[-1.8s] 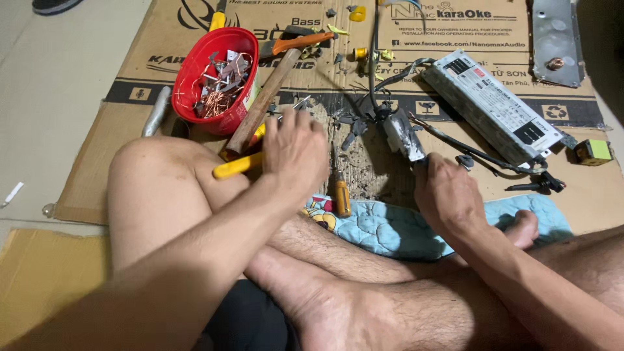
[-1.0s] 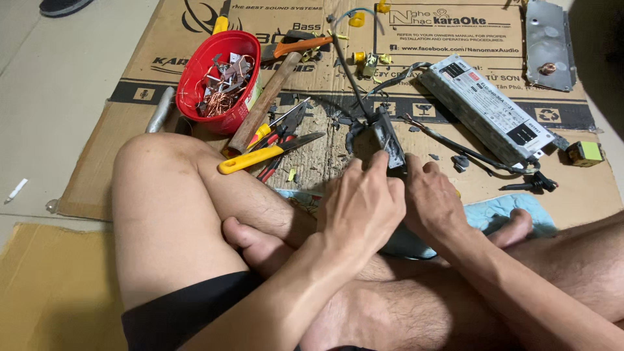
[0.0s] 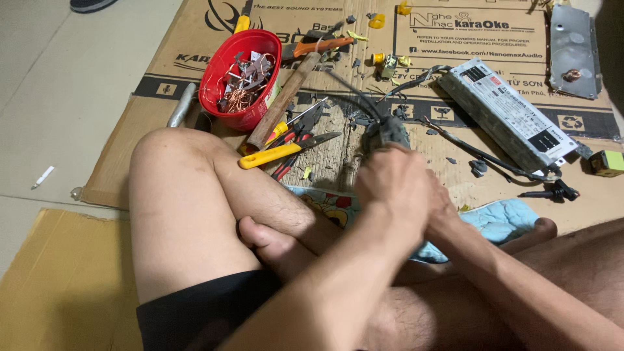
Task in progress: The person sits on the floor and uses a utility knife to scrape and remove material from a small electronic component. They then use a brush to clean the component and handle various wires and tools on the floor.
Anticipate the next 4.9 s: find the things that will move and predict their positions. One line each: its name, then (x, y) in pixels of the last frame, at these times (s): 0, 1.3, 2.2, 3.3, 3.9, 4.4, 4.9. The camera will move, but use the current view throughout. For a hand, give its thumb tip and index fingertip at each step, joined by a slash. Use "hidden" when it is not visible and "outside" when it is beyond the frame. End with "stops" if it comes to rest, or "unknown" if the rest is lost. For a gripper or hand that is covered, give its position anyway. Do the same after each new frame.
small grey electronic module with black cable: (392, 136) (399, 126) (400, 118) (411, 135) (407, 144) (404, 137) (403, 133)
left hand: (407, 175)/(386, 163) (407, 167)/(400, 153) (417, 159)/(413, 163) (396, 118)/(394, 125) (392, 141)/(402, 142) (397, 168)/(389, 158) (393, 171)/(391, 155)
right hand: (374, 185)/(405, 147) (387, 177)/(406, 152) (416, 162)/(422, 151) (407, 163)/(415, 161) (406, 178)/(415, 165) (408, 173)/(413, 171) (401, 171)/(409, 169)

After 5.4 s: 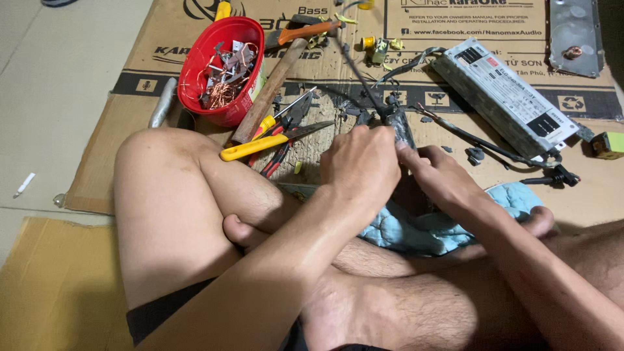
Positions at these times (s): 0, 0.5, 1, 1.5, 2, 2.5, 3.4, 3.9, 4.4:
small grey electronic module with black cable: (401, 132) (403, 125) (407, 120) (402, 130) (402, 128) (408, 122) (405, 132) stops
small screwdriver with amber handle: hidden hidden hidden hidden hidden hidden (357, 139) (346, 138) (335, 137)
left hand: (390, 151)/(391, 151) (384, 142)/(388, 149) (403, 139)/(396, 146) (381, 143)/(381, 148) (387, 136)/(391, 141) (400, 139)/(397, 140) (373, 132)/(373, 139) (389, 149)/(395, 154) (345, 150)/(350, 152)
right hand: (389, 146)/(411, 153) (411, 131)/(415, 141) (410, 125)/(409, 138) (409, 134)/(411, 144) (410, 132)/(410, 147) (414, 131)/(413, 143) (412, 132)/(420, 141) (416, 137)/(416, 149) (418, 136)/(422, 149)

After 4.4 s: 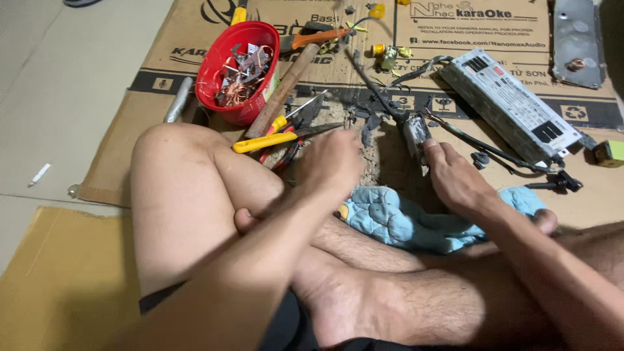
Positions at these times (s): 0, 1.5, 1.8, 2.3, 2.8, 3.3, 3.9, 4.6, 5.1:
small grey electronic module with black cable: (415, 137) (421, 140) (419, 138) (406, 149) stops
yellow-handled utility knife: (288, 137) (354, 132) (355, 128) (340, 144) (321, 141) (318, 140) (321, 150) (323, 143) (322, 143)
left hand: (356, 149)/(360, 151) (386, 119)/(381, 126) (388, 115)/(380, 124) (370, 139)/(370, 143) (385, 128)/(371, 134) (377, 133)/(368, 140) (385, 133)/(373, 138) stops
right hand: (427, 138)/(429, 152) (435, 140)/(428, 157) (434, 138)/(429, 157) (421, 145)/(415, 164) (419, 148)/(413, 168) stops

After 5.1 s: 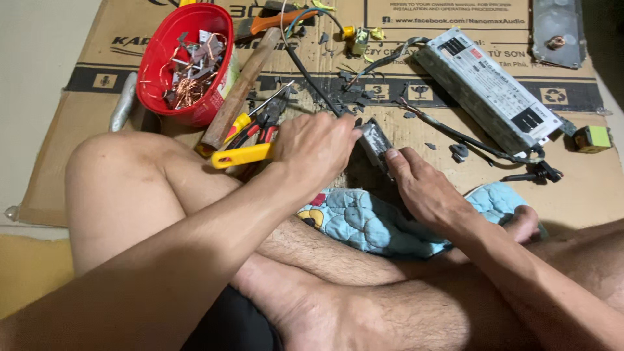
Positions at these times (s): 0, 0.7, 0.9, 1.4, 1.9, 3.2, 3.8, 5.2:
left hand: (354, 132)/(344, 133) (354, 127)/(346, 128) (349, 124)/(345, 131) (354, 131)/(349, 135) (355, 143)/(353, 146) (363, 143)/(354, 151) (365, 141)/(356, 145) (358, 132)/(348, 137)

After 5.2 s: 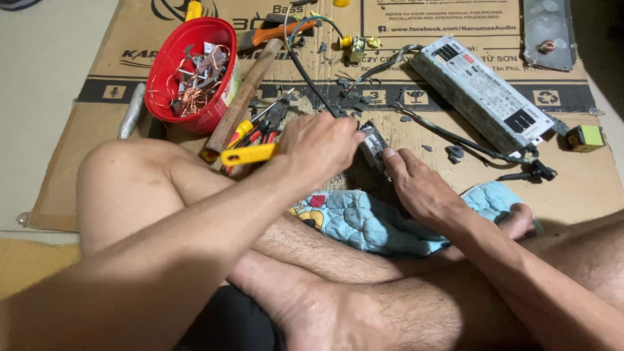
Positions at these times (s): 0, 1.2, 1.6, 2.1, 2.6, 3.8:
yellow-handled utility knife: (289, 149) (276, 143) (287, 142) (286, 141) (287, 136) (305, 180)
left hand: (356, 137)/(347, 142) (345, 138)/(335, 143) (353, 130)/(348, 134) (355, 131)/(347, 132) (355, 126)/(349, 130) (376, 165)/(370, 172)
right hand: (386, 149)/(383, 169) (387, 148)/(385, 169) (387, 148)/(386, 171) (385, 150)/(384, 171) (387, 150)/(384, 171) (380, 184)/(392, 173)

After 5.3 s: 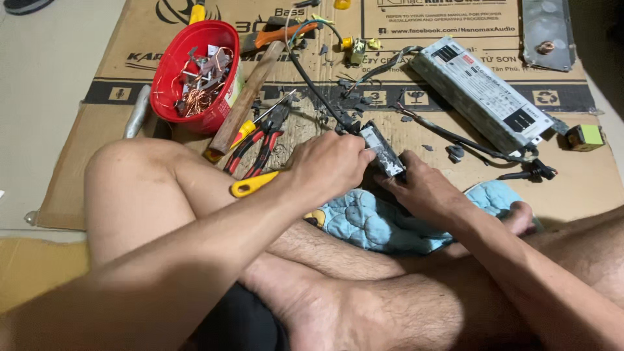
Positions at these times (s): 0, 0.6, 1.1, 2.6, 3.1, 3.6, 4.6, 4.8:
yellow-handled utility knife: (299, 172) (291, 161) (291, 174) (287, 166) (293, 167) (274, 148) (283, 147) (279, 141)
left hand: (371, 156)/(359, 163) (361, 147)/(353, 159) (360, 157)/(351, 165) (355, 148)/(347, 150) (362, 152)/(353, 153) (338, 136)/(330, 140) (354, 136)/(348, 141) (346, 131)/(336, 137)

